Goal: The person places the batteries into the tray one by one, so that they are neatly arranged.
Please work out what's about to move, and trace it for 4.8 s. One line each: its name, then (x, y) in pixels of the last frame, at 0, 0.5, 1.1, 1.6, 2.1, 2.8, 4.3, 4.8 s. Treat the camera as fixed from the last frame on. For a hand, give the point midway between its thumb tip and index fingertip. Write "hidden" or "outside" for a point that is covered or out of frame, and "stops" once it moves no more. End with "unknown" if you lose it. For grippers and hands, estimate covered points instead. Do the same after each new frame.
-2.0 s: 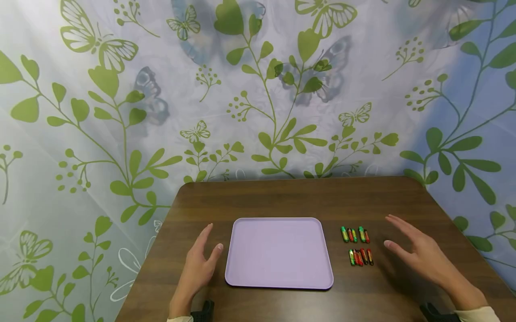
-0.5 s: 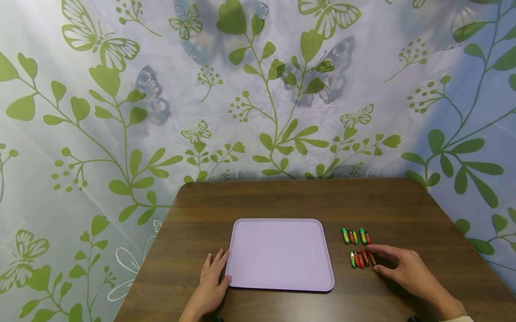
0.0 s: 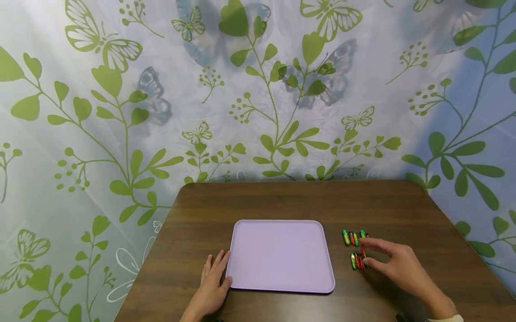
red and black battery: (364, 252) (319, 234) (267, 234) (241, 244) (235, 251) (240, 253) stops
right hand: (366, 252) (322, 235) (270, 236) (243, 245) (235, 250) (243, 246) (349, 243) (371, 256)

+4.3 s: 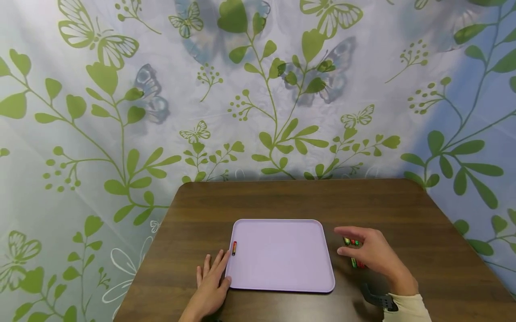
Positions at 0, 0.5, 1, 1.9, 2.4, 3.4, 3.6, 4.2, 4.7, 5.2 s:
red and black battery: (361, 259) (361, 259) (361, 259) (361, 253) (327, 238) (260, 231) (250, 235) (239, 245) (236, 246) (235, 247)
right hand: (341, 242) (363, 256) (365, 259) (362, 256) (330, 240) (261, 233) (251, 237) (238, 246) (235, 248) (239, 246)

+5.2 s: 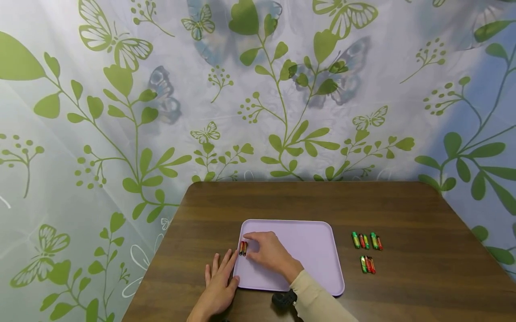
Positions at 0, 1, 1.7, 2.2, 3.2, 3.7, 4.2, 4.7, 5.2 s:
red and black battery: (372, 266) (372, 266) (372, 266) (372, 266) (369, 267) (357, 256) (325, 253) (297, 242) (271, 234)
right hand: (249, 247) (294, 239) (342, 249) (379, 266) (371, 268) (359, 258) (328, 254) (299, 244) (274, 234)

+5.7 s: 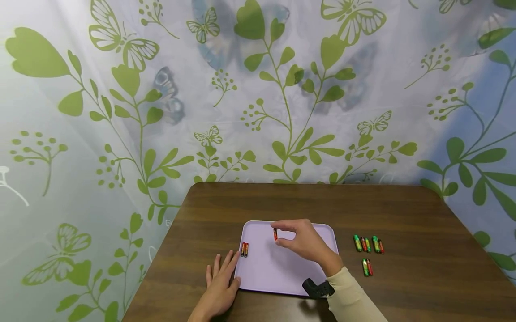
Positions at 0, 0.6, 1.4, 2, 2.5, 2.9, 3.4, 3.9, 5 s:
red and black battery: (276, 234) (263, 241) (250, 250) stops
right hand: (277, 235) (264, 241) (251, 252) (247, 253) (260, 248) (280, 244) (307, 246) (344, 254) (369, 272)

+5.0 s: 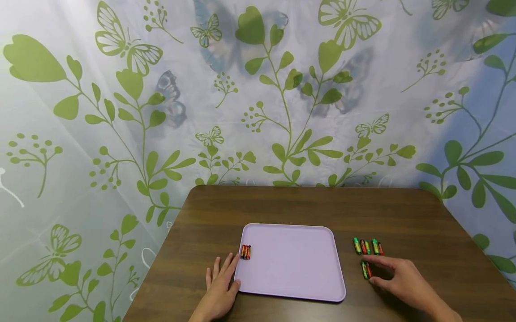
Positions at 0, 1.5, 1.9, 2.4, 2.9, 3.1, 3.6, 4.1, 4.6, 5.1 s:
red and black battery: (369, 270) (317, 243) (297, 239) (277, 239) (263, 245) (258, 248) (254, 251) stops
right hand: (370, 272) (320, 245) (299, 240) (280, 240) (265, 246) (260, 249) (256, 252) (254, 253) (267, 246) (295, 238)

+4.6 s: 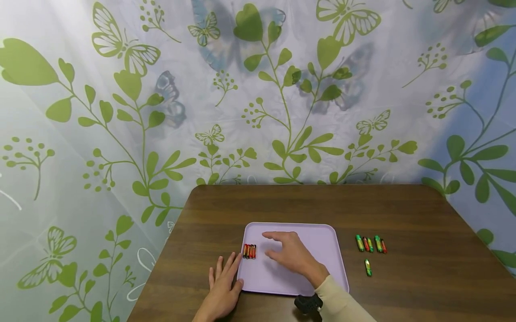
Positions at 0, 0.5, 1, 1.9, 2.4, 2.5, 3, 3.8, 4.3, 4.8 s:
green and yellow battery: (368, 267) (368, 267) (368, 267) (368, 267) (368, 267) (368, 267) (366, 268) (350, 255) (321, 247) (289, 244)
right hand: (268, 245) (295, 237) (330, 240) (373, 262) (370, 268) (369, 268) (368, 269) (354, 255) (324, 247) (292, 243)

